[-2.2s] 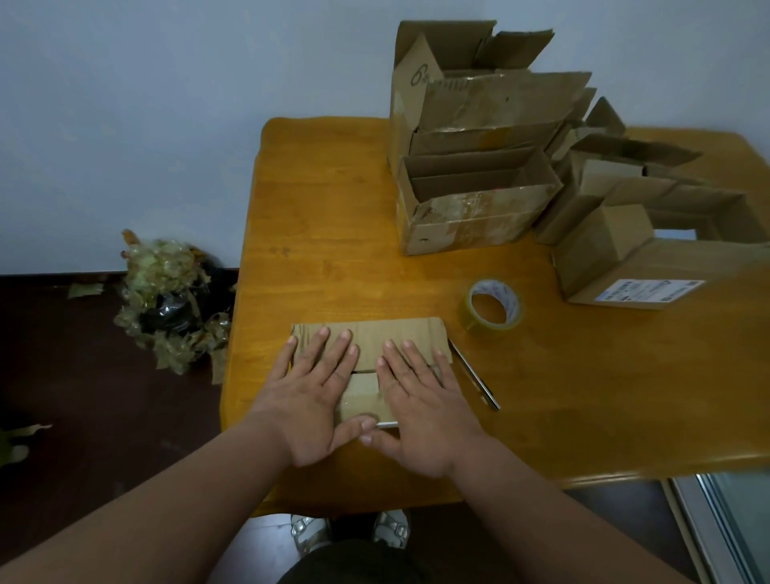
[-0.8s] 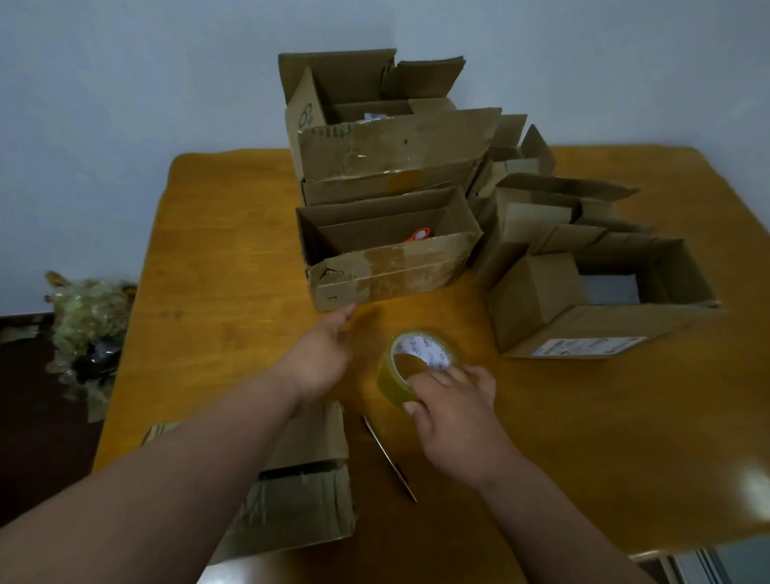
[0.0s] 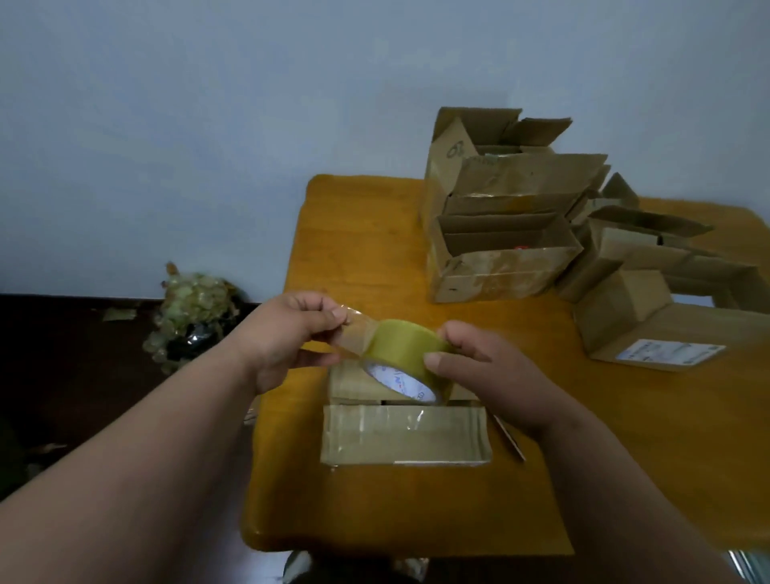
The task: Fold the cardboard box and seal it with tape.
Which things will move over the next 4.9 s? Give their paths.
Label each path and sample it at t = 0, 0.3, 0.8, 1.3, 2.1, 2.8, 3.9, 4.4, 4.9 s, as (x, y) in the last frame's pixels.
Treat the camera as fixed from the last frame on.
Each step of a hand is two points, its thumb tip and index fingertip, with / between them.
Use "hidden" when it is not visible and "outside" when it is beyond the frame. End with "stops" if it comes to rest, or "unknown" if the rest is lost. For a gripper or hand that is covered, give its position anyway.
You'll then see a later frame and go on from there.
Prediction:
roll of clear yellowish tape: (407, 361) (316, 387) (346, 382) (327, 383) (339, 384) (379, 397) (396, 396) (394, 392) (461, 390)
left hand: (345, 314)/(347, 324) (268, 347)/(274, 358) (272, 387)/(276, 391) (313, 405)/(315, 404) (315, 418)/(316, 359) (354, 439)/(353, 367) (341, 393)/(354, 370) (353, 399)/(355, 370) (347, 394)/(353, 359)
right hand: (423, 357)/(430, 366) (335, 378)/(349, 383) (316, 374)/(340, 355) (304, 369)/(310, 355) (323, 361)/(323, 363) (357, 383)/(357, 370) (357, 385)/(363, 370) (390, 379)/(396, 388) (436, 363)/(464, 382)

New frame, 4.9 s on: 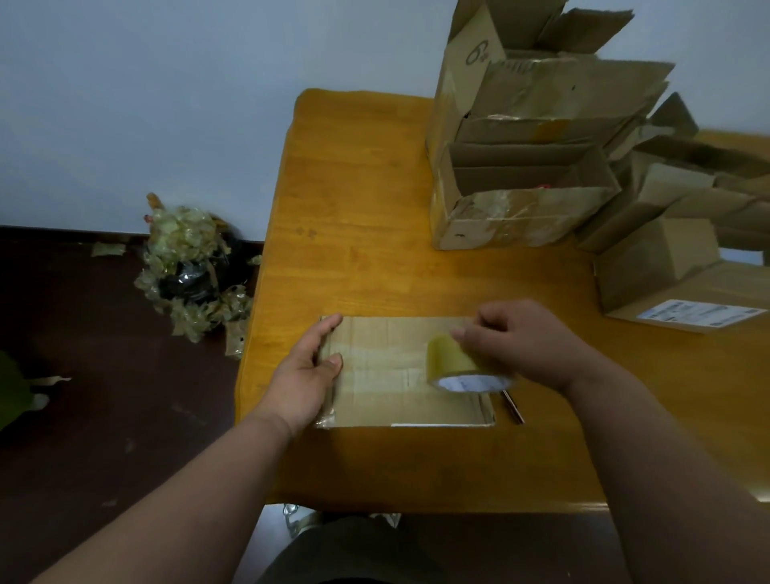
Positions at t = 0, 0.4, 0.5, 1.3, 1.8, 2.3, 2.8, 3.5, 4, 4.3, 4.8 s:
small closed cardboard box: (403, 372) (383, 364) (383, 365) (387, 368) (373, 354) (389, 341) (487, 350) (388, 419) (366, 392) (382, 388) (382, 370)
roll of clear yellowish tape: (469, 364) (486, 367) (490, 376) (476, 375) (476, 371) (482, 368) (476, 251) (360, 322) (490, 297) (496, 302) (503, 285)
left hand: (339, 353)/(346, 315) (310, 339)/(318, 302) (309, 338)/(318, 301) (376, 371)/(365, 316) (425, 436)/(438, 338) (438, 423)/(478, 310) (470, 371)/(450, 228) (391, 384)/(355, 302) (360, 373)/(348, 308) (361, 367)/(354, 302) (348, 319)/(355, 256)
right hand: (442, 329)/(472, 348) (447, 349)/(483, 359) (462, 355)/(493, 370) (449, 360)/(474, 368) (450, 357)/(465, 360) (499, 346)/(491, 335) (517, 231)/(504, 257) (354, 300)/(374, 297) (455, 264)/(468, 258) (452, 308)/(460, 256) (448, 295)/(476, 260)

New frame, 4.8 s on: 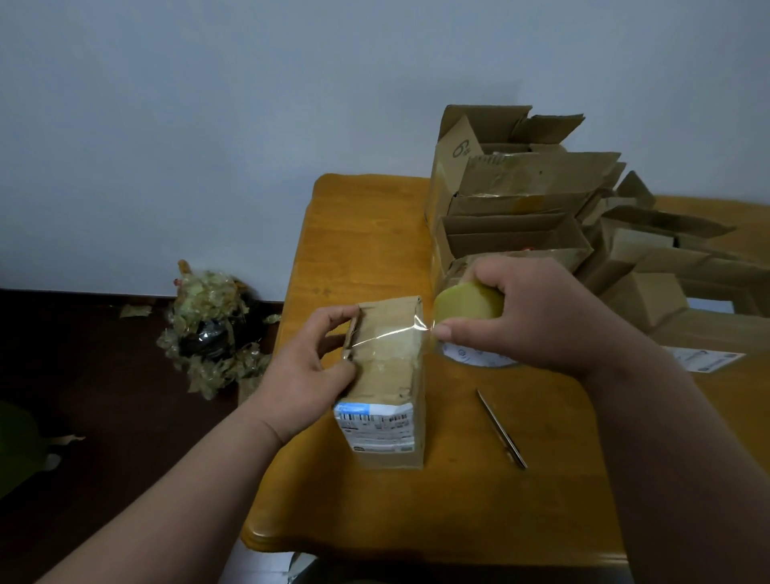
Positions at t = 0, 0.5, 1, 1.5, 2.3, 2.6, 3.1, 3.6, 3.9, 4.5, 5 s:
small closed cardboard box: (384, 383) (387, 373) (396, 372) (395, 375) (385, 374) (366, 373) (424, 417) (424, 416) (426, 419) (430, 421) (438, 423)
roll of clear yellowish tape: (478, 325) (472, 344) (486, 362) (487, 371) (466, 371) (438, 348) (355, 399) (362, 400) (371, 397) (436, 401) (451, 409)
left hand: (358, 360)/(364, 307) (339, 340)/(370, 320) (378, 361)/(384, 314) (371, 345)/(375, 341) (368, 335)/(353, 344) (336, 335)/(330, 345) (347, 453)/(342, 357) (377, 435)/(363, 379) (375, 440)/(377, 394) (366, 432)/(365, 369) (401, 436)/(388, 373)
right hand: (434, 333)/(458, 307) (433, 332)/(457, 317) (460, 343)/(474, 334) (458, 354)/(481, 348) (481, 370)/(462, 332) (480, 345)/(428, 325) (345, 391)/(352, 385) (370, 395)/(373, 403) (382, 390)/(383, 402) (426, 378)/(450, 396) (456, 389)/(468, 403)

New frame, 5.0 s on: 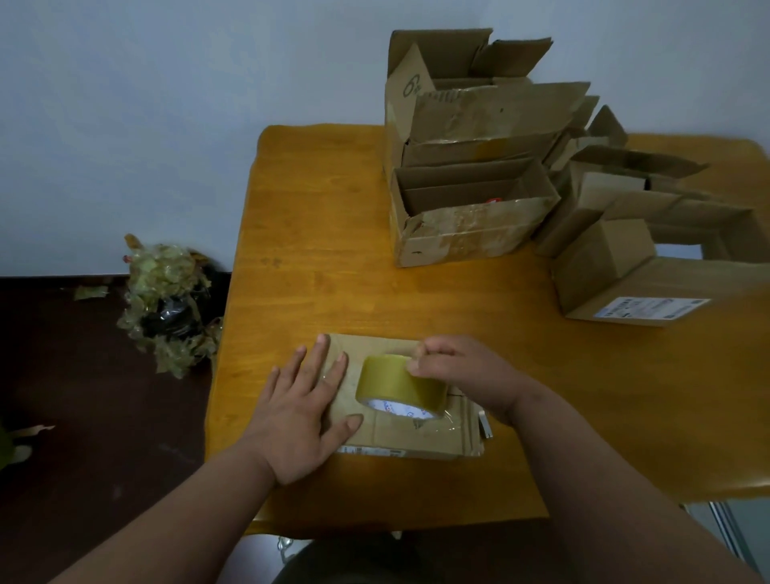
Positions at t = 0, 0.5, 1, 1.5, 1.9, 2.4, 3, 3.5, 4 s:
small closed cardboard box: (395, 397) (395, 396) (388, 392) (385, 390) (384, 388) (381, 378) (368, 348) (319, 389) (269, 392)
roll of clear yellowish tape: (401, 387) (493, 389) (500, 396) (498, 392) (493, 389) (500, 388) (465, 335) (332, 308) (264, 328)
left hand: (354, 415)/(340, 349) (359, 419)/(333, 346) (347, 410)/(323, 343) (335, 406)/(312, 341) (386, 390)/(371, 332) (427, 443)/(431, 346) (424, 421)/(419, 280) (333, 375)/(306, 271) (253, 379)/(258, 306)
right hand: (404, 366)/(420, 378) (453, 358)/(492, 370) (473, 370)/(515, 379) (462, 366)/(479, 353) (462, 361)/(476, 363) (504, 356)/(504, 360) (456, 314)/(458, 295) (308, 280)/(332, 272) (262, 288)/(298, 314)

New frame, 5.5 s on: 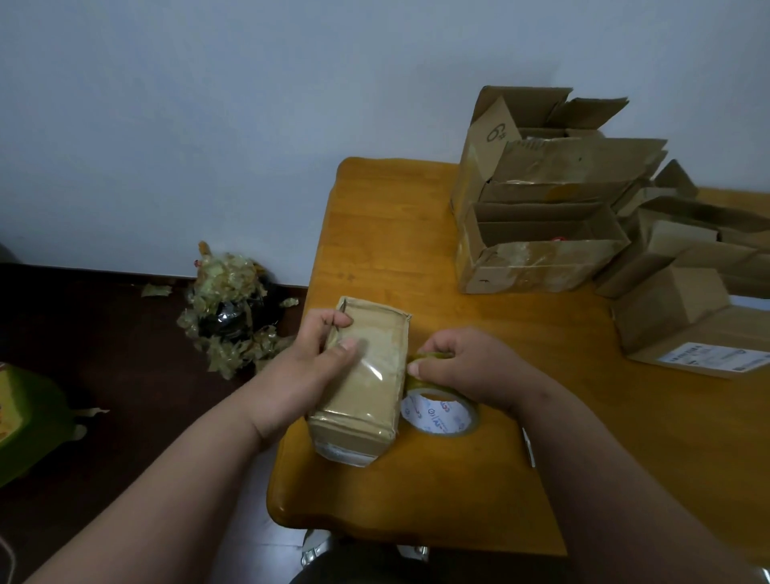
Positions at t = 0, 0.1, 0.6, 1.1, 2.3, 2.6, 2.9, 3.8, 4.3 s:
small closed cardboard box: (361, 379) (363, 381) (355, 376) (466, 414) stops
roll of clear yellowish tape: (439, 395) (438, 396) (430, 382) (403, 392) (443, 381) (453, 372) (453, 362) (448, 360) (443, 358)
slim metal utility knife: (529, 448) (529, 448) (529, 448) (529, 448) (529, 448) (529, 448) (531, 421) (563, 395) (526, 395)
left hand: (349, 338)/(352, 325) (350, 335)/(357, 313) (326, 328)/(341, 313) (336, 403)/(320, 364) (412, 406)/(438, 389) (425, 407)/(439, 391) (425, 402)/(439, 385) (433, 401)/(446, 376) (431, 399)/(441, 373)
right hand: (404, 366)/(412, 366) (405, 365)/(411, 364) (425, 363)/(422, 353) (395, 399)/(401, 369) (444, 372)/(438, 371) (540, 338)/(532, 338) (524, 411)/(539, 419) (543, 393)/(522, 382) (519, 402)/(504, 405)

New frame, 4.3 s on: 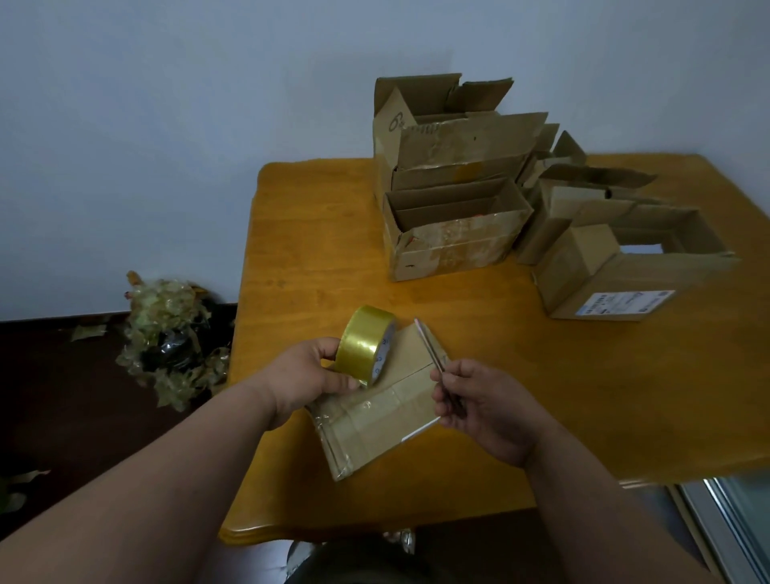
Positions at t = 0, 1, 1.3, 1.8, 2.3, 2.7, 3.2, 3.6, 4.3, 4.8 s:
small closed cardboard box: (379, 401) (379, 401) (379, 401) (379, 401) (379, 401) (379, 401) (379, 401) (379, 401) (383, 372) (387, 369)
roll of clear yellowish tape: (366, 346) (351, 332) (357, 329) (356, 330) (353, 329) (354, 328) (348, 320) (343, 308) (279, 366) (274, 349)
slim metal utility knife: (438, 365) (399, 403) (394, 397) (370, 401) (362, 395) (366, 393) (390, 394) (431, 355) (359, 345) (362, 350)
left hand: (358, 387)/(367, 361) (351, 363)/(356, 346) (357, 362)/(363, 352) (357, 363)/(361, 355) (360, 361)/(364, 353) (360, 361)/(364, 356) (356, 348)/(355, 338) (348, 328)/(351, 318) (285, 357)/(259, 347) (357, 395)/(303, 355)
right hand: (441, 375)/(428, 380) (410, 413)/(409, 424) (414, 396)/(411, 418) (377, 409)/(382, 417) (375, 407)/(378, 415) (376, 405)/(379, 414) (407, 413)/(410, 424) (441, 379)/(432, 376) (346, 385)/(370, 351) (353, 380)/(369, 347)

